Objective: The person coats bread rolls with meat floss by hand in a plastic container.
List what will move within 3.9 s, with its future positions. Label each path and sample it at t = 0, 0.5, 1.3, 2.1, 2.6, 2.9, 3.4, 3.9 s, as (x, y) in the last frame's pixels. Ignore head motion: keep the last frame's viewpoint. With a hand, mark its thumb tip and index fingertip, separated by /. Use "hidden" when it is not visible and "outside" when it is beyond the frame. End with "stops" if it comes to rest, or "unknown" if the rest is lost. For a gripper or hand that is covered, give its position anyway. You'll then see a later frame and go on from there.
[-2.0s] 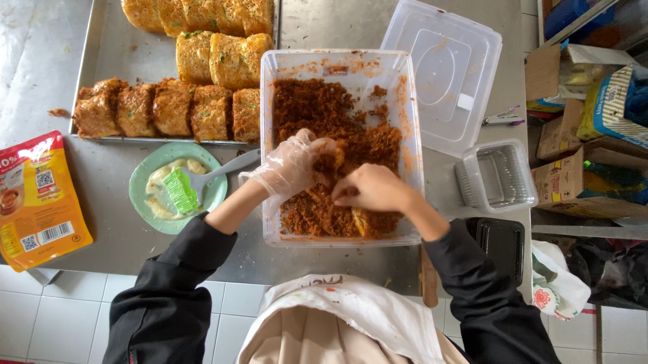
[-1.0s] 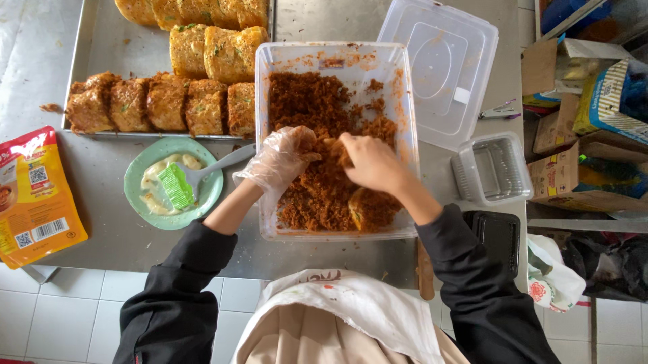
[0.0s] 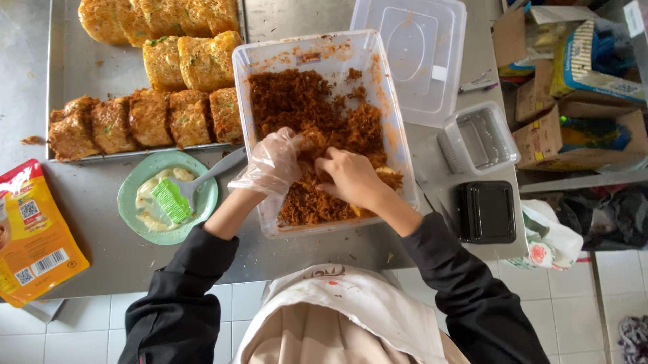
floss-coated bread roll: (312, 148) (310, 154) (310, 175) (338, 118) (309, 121) (299, 138) (307, 131) (319, 134)
left hand: (296, 162)/(300, 143) (303, 170)/(298, 139) (329, 208)/(313, 134) (328, 140)/(313, 96) (299, 134)/(290, 110) (280, 128)/(286, 117) (287, 121)/(291, 117) (299, 115)/(310, 109)
right hand: (320, 188)/(322, 170) (316, 180)/(321, 166) (357, 128)/(362, 108) (342, 154)/(399, 103) (337, 127)/(339, 76) (327, 144)/(313, 102) (343, 113)/(337, 91) (321, 126)/(317, 107)

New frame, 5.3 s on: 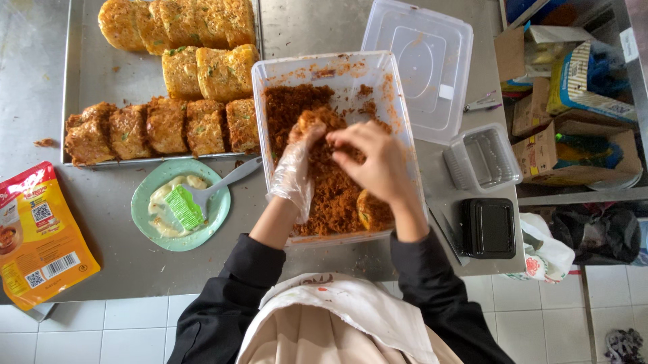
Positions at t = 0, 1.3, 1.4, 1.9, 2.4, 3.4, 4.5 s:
left hand: (284, 126)/(308, 121) (309, 131)/(315, 126) (308, 133)/(314, 126) (307, 132)/(310, 122) (297, 126)/(305, 119) (307, 129)/(308, 119) (321, 135)/(330, 123)
right hand: (333, 156)/(332, 143) (316, 163)/(319, 149) (328, 146)/(331, 137) (337, 146)/(337, 132) (341, 155)/(340, 136) (325, 151)/(331, 135) (355, 147)/(357, 111)

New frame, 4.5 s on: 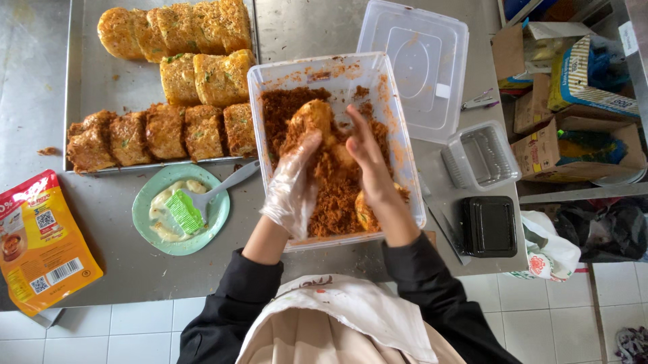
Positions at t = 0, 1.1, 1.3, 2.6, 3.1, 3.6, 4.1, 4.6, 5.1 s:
left hand: (314, 136)/(324, 124) (292, 134)/(299, 125) (310, 139)/(314, 126) (311, 139)/(313, 129) (293, 143)/(301, 135) (293, 145)/(306, 136) (301, 142)/(309, 132) (304, 145)/(309, 132) (312, 150)/(317, 140)
right hand: (349, 147)/(352, 111) (322, 147)/(329, 121) (318, 143)/(322, 121) (339, 136)/(339, 119) (317, 160)/(311, 136) (321, 147)/(326, 131) (326, 141)/(326, 131) (341, 172)/(338, 159) (335, 149)/(333, 136)

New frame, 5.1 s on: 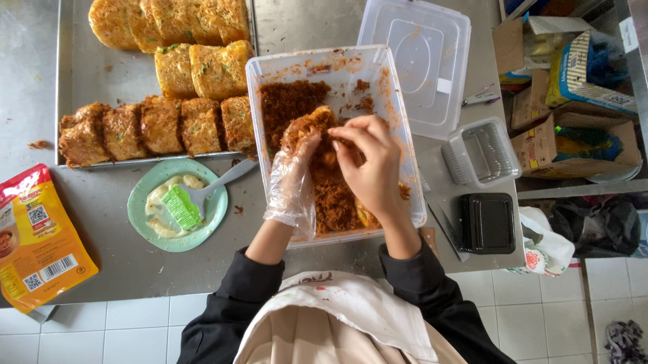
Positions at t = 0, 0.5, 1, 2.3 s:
floss-coated bread roll: (311, 135) (309, 137) (312, 137) (335, 133)
left hand: (308, 143)/(314, 132) (299, 141)/(305, 130) (308, 144)/(311, 132) (275, 141)/(289, 122)
right hand: (333, 143)/(331, 130) (332, 147)/(332, 130) (332, 170)/(334, 164) (316, 172)/(357, 106)

